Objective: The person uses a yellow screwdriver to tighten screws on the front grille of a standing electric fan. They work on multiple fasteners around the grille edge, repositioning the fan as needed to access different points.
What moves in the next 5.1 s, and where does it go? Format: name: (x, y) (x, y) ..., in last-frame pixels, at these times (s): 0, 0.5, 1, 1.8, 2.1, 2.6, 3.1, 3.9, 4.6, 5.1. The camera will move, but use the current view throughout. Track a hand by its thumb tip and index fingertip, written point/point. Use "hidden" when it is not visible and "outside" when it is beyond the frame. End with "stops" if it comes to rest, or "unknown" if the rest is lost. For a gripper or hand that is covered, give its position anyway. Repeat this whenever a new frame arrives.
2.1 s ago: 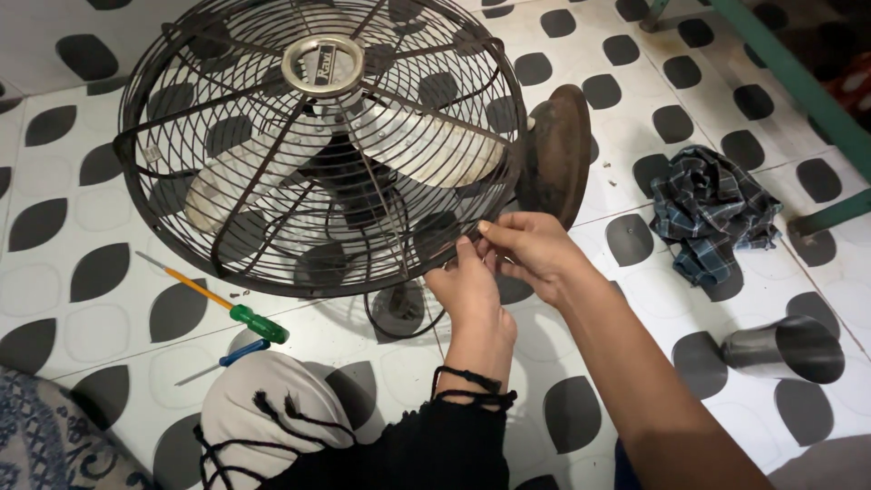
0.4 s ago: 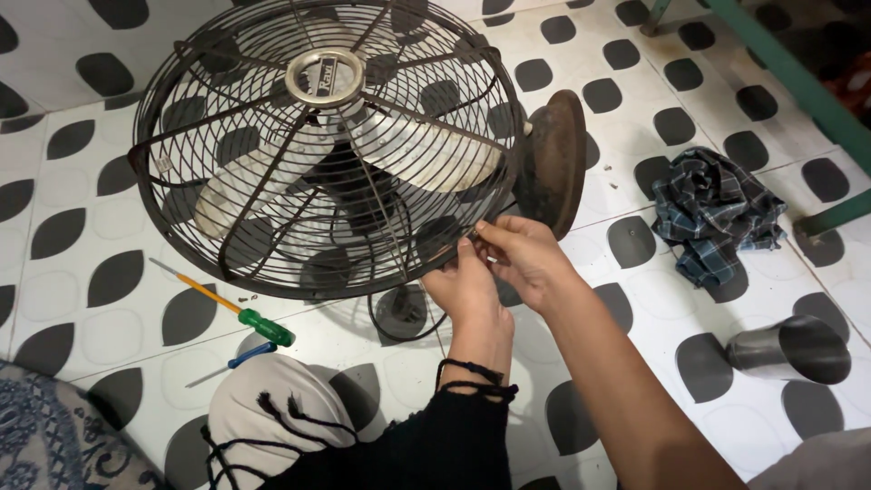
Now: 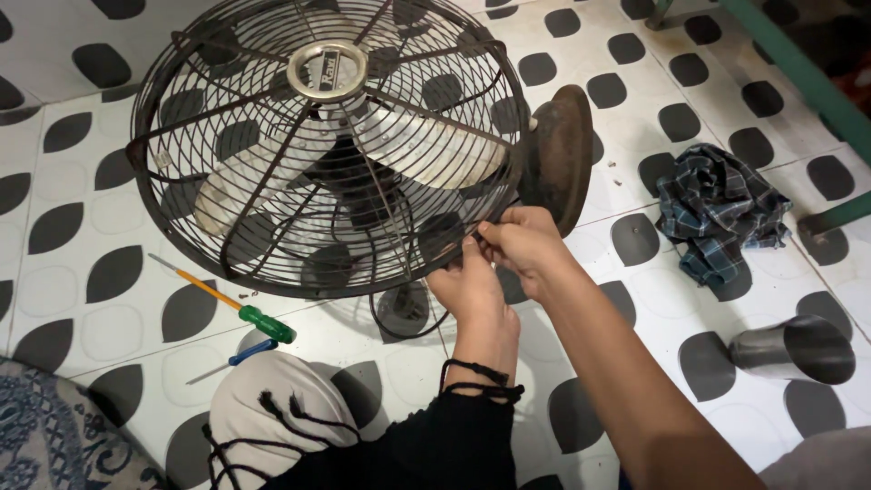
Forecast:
left hand: (469, 239)/(460, 230) (469, 240)/(458, 232) (468, 240)/(460, 230) (472, 238)/(461, 229) (471, 237)/(464, 228) (482, 268)/(482, 239) (471, 248)/(473, 229) (470, 242)/(471, 233) stops
right hand: (480, 225)/(481, 232) (479, 227)/(488, 220) (498, 224)/(491, 219) (479, 231)/(481, 226) (480, 227)/(482, 227) (481, 228)/(485, 227) (484, 227)/(487, 223) (488, 231)/(493, 225) (488, 235)/(492, 222) (483, 228)/(486, 227)

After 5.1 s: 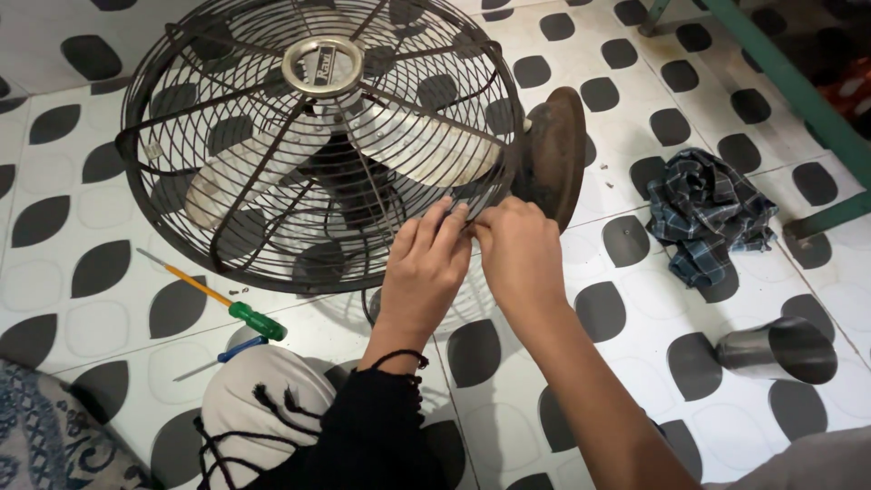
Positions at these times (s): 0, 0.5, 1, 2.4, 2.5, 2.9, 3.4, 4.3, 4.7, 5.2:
yellow screwdriver: hidden hidden hidden (534, 282) (538, 289) (558, 210) (507, 200) (508, 210) (503, 200) (501, 200)
left hand: (459, 242)/(459, 234) (457, 241)/(459, 232) (457, 235)/(456, 239) (455, 240)/(455, 240) (456, 240)/(455, 239) (489, 276)/(482, 260) (457, 242)/(468, 245) (463, 236)/(468, 231) stops
right hand: (475, 227)/(478, 226) (475, 225)/(484, 232) (477, 229)/(482, 226) (528, 297)/(543, 280) (535, 317)/(544, 306) (567, 231)/(573, 212) (530, 204)/(535, 196) (539, 212)/(507, 200) (513, 209)/(504, 192) (511, 205)/(503, 191)

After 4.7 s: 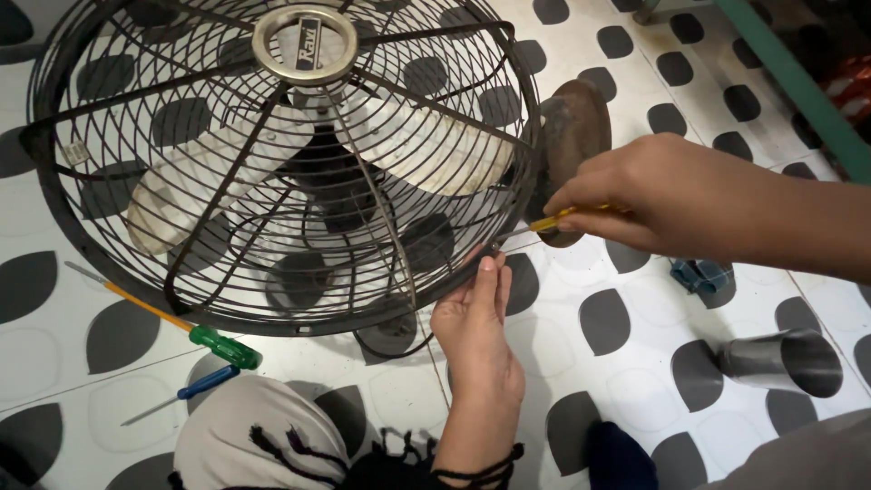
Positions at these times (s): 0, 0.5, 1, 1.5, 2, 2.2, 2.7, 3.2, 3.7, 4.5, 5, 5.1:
yellow screwdriver: (548, 222) (543, 221) (537, 225) (524, 230) (528, 227) (534, 229) (548, 235) (534, 228) (531, 229) stops
right hand: (564, 235)/(547, 211) (559, 229)/(543, 209) (560, 241)/(546, 221) (552, 232)/(568, 223) (570, 239)/(555, 221) (569, 233)/(546, 221) (533, 224)/(558, 249) (563, 242)/(560, 227) (582, 228)/(576, 226) (602, 249)/(564, 233) (569, 240)/(562, 236) (569, 239)/(565, 232)

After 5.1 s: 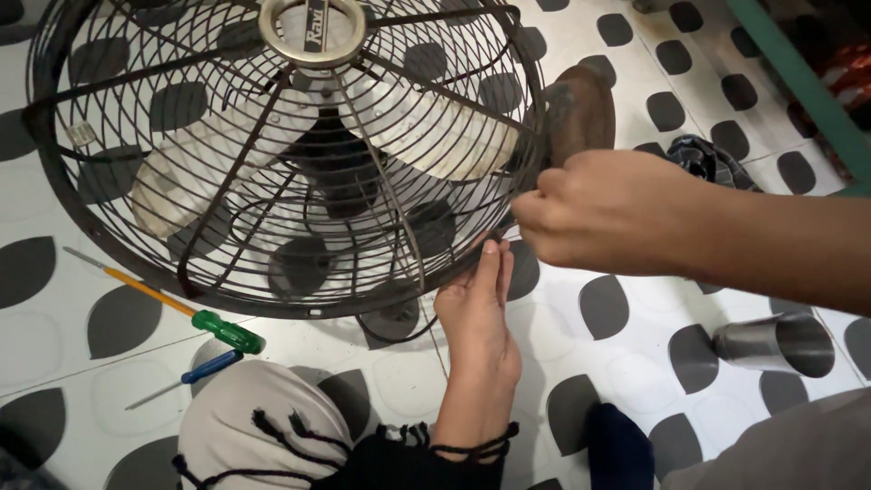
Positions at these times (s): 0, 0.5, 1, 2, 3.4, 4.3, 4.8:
right hand: (571, 224)/(567, 217) (570, 228)/(551, 218) (558, 215)/(559, 215) (556, 232)/(571, 235) (551, 221)/(545, 206) (560, 224)/(550, 205) (569, 226)/(553, 208)

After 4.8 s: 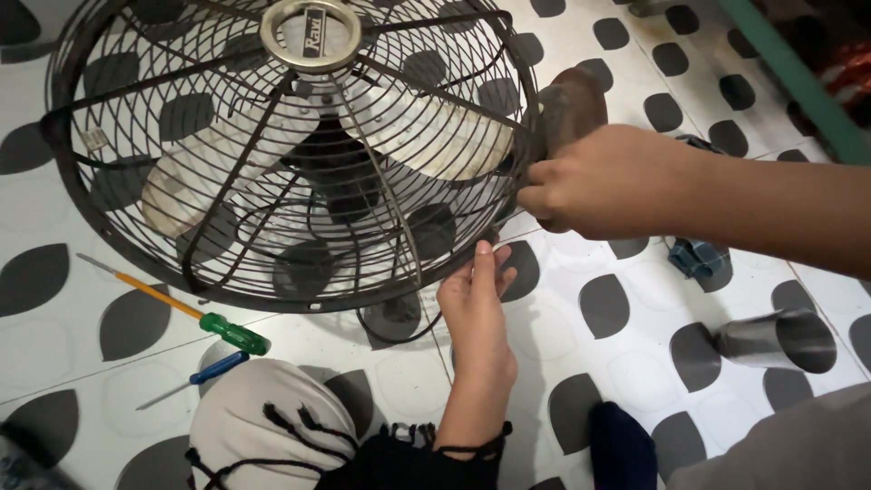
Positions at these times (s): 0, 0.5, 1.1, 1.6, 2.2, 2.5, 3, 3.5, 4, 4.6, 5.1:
metal electric fan with wire grille: (323, 139) (323, 139) (323, 139) (323, 139) (323, 139) (323, 139) (323, 139) (354, 136) (368, 131) (374, 133) (352, 136)
yellow screwdriver: (520, 212) (554, 263) (545, 293) stops
left hand: (482, 246)/(504, 245) (482, 272)/(497, 267) (236, 314)/(229, 311) (232, 300)/(232, 293) (300, 325)/(299, 318) (401, 346)/(400, 339) (511, 325)/(505, 302) (508, 255)/(511, 227) (508, 254)/(513, 225) (507, 284)/(506, 269) (276, 315)/(288, 309)
right hand: (568, 220)/(552, 203) (583, 267)/(562, 259) (417, 347)/(403, 332) (400, 362)/(393, 355) (402, 350)/(397, 334) (415, 355)/(404, 338) (516, 295)/(510, 284) (556, 276)/(551, 266) (538, 276)/(527, 269) (503, 243)/(489, 271) (422, 292)/(416, 335)

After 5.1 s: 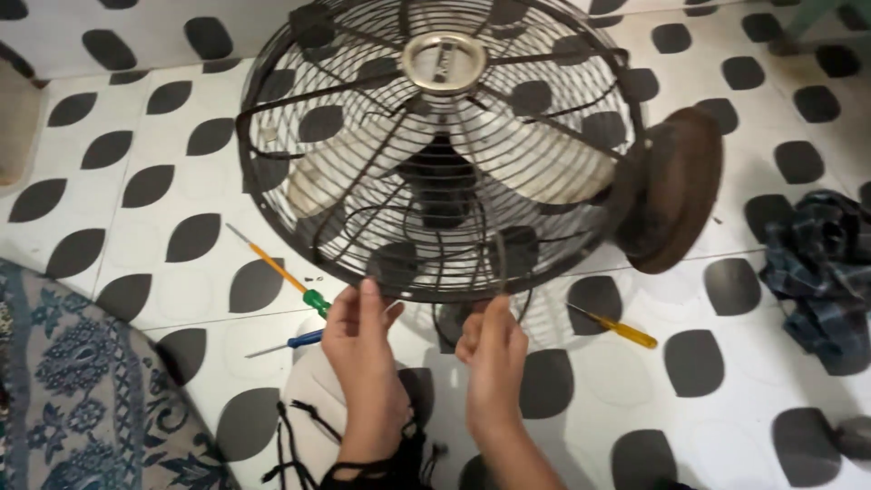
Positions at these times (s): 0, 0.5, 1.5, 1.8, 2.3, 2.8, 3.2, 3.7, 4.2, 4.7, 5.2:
metal electric fan with wire grille: (452, 151) (442, 158) (429, 147) (431, 148) (427, 144) stops
yellow screwdriver: (616, 328) (616, 328) (616, 328) (616, 328) (616, 328) (616, 328) (616, 328) (616, 328) (621, 290) (574, 231) (579, 233)
left hand: (366, 291)/(376, 289) (385, 290)/(385, 288) (253, 223)/(266, 214) (259, 220)/(276, 211) (262, 223)/(284, 219) (298, 271)/(308, 265) (531, 312)/(537, 307) (555, 290)/(557, 283) (559, 288)/(550, 270) (552, 258)/(568, 254) (556, 253)/(574, 262)
right hand: (490, 295)/(479, 333) (437, 296)/(440, 323) (449, 299)/(455, 330) (464, 300)/(470, 328) (464, 298)/(473, 327) (517, 316)/(512, 334) (628, 310)/(625, 305) (639, 320)/(638, 304) (624, 294)/(632, 279) (628, 228)/(603, 212) (631, 220)/(617, 207)

